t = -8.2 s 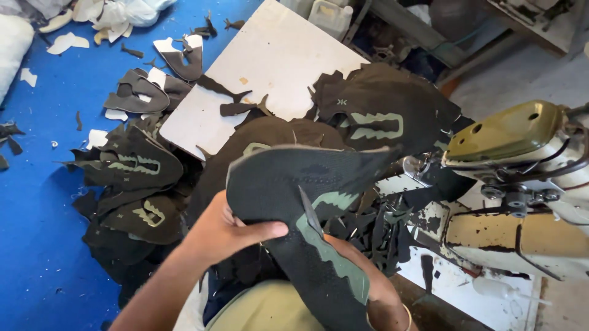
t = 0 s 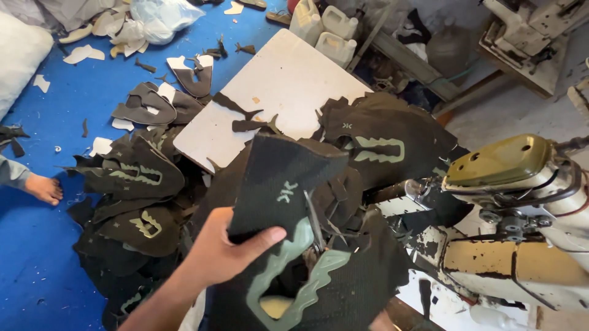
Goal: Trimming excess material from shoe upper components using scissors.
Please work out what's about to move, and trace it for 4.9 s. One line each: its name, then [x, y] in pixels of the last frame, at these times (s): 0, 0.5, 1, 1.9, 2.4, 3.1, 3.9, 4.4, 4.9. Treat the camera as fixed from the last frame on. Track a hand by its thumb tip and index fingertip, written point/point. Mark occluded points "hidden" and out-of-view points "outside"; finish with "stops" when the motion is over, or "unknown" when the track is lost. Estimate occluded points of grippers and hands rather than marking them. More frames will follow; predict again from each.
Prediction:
metal scissors: hidden hidden [330, 254] [398, 238] [392, 230] [395, 237] [379, 240] [390, 242] [384, 232]
black shoe upper with green trim: [294, 253] [279, 242] hidden hidden hidden hidden hidden hidden [150, 169]
stack of black shoe uppers: [388, 138] [388, 138] [388, 138] [400, 136] [411, 120] [299, 128] [354, 193] stops
black shoe upper with green trim: hidden hidden hidden hidden hidden [435, 145] [432, 138] [439, 141] [415, 151]
left hand: [276, 233]/[275, 225] [262, 224]/[259, 210] unknown

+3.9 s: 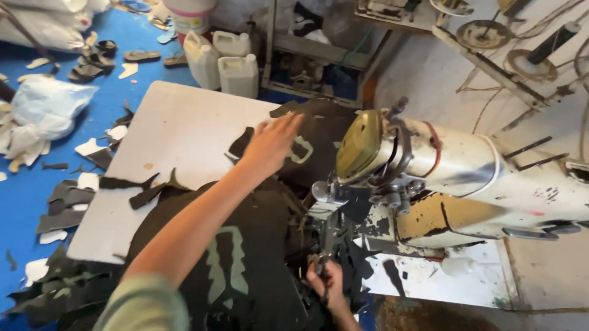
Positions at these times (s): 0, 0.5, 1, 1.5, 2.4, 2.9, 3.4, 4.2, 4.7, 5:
metal scissors: [324, 253] [333, 251] [327, 242] [368, 259] outside [272, 310] [264, 279] [263, 303] [251, 320] [245, 330]
black shoe upper with green trim: [225, 257] [225, 257] [217, 256] [230, 270] [182, 234] [198, 238] [197, 235] [217, 246] [213, 245] [236, 263]
black shoe upper with green trim: [308, 147] [322, 144] [310, 159] stops
left hand: [287, 151]/[297, 116] [313, 111]/[317, 105] [178, 243]/[153, 222] outside/[188, 313] [179, 306]/[173, 280] [198, 315]/[199, 300] [180, 309]/[179, 288] [179, 326]/[180, 299] [145, 315]/[149, 291] [162, 327]/[162, 284]
right hand: [311, 271]/[314, 275] [317, 269]/[318, 276] [312, 266]/[312, 268] [344, 286]/[344, 284] outside/[253, 324] unknown

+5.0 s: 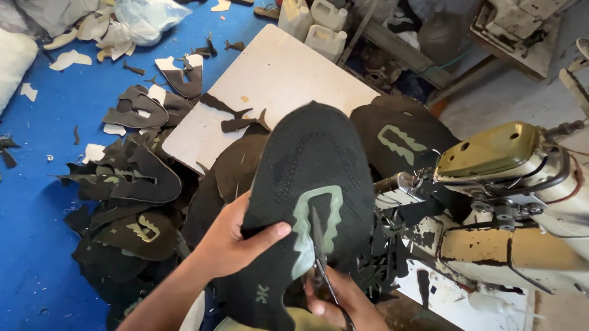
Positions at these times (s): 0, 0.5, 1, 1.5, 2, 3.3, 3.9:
black shoe upper with green trim: [311, 207] [309, 207] [310, 214] [304, 207] [308, 224] stops
left hand: [282, 226]/[285, 192] [279, 227]/[283, 189] [288, 237]/[291, 201] [280, 229]/[284, 196] [286, 237]/[290, 212] [289, 227]/[288, 197] [290, 228]/[292, 198]
right hand: [311, 299]/[311, 292] [313, 305]/[300, 281] [314, 305]/[301, 276] [315, 299]/[317, 297] [319, 303]/[309, 271] [317, 291]/[302, 266] [323, 297]/[306, 232]

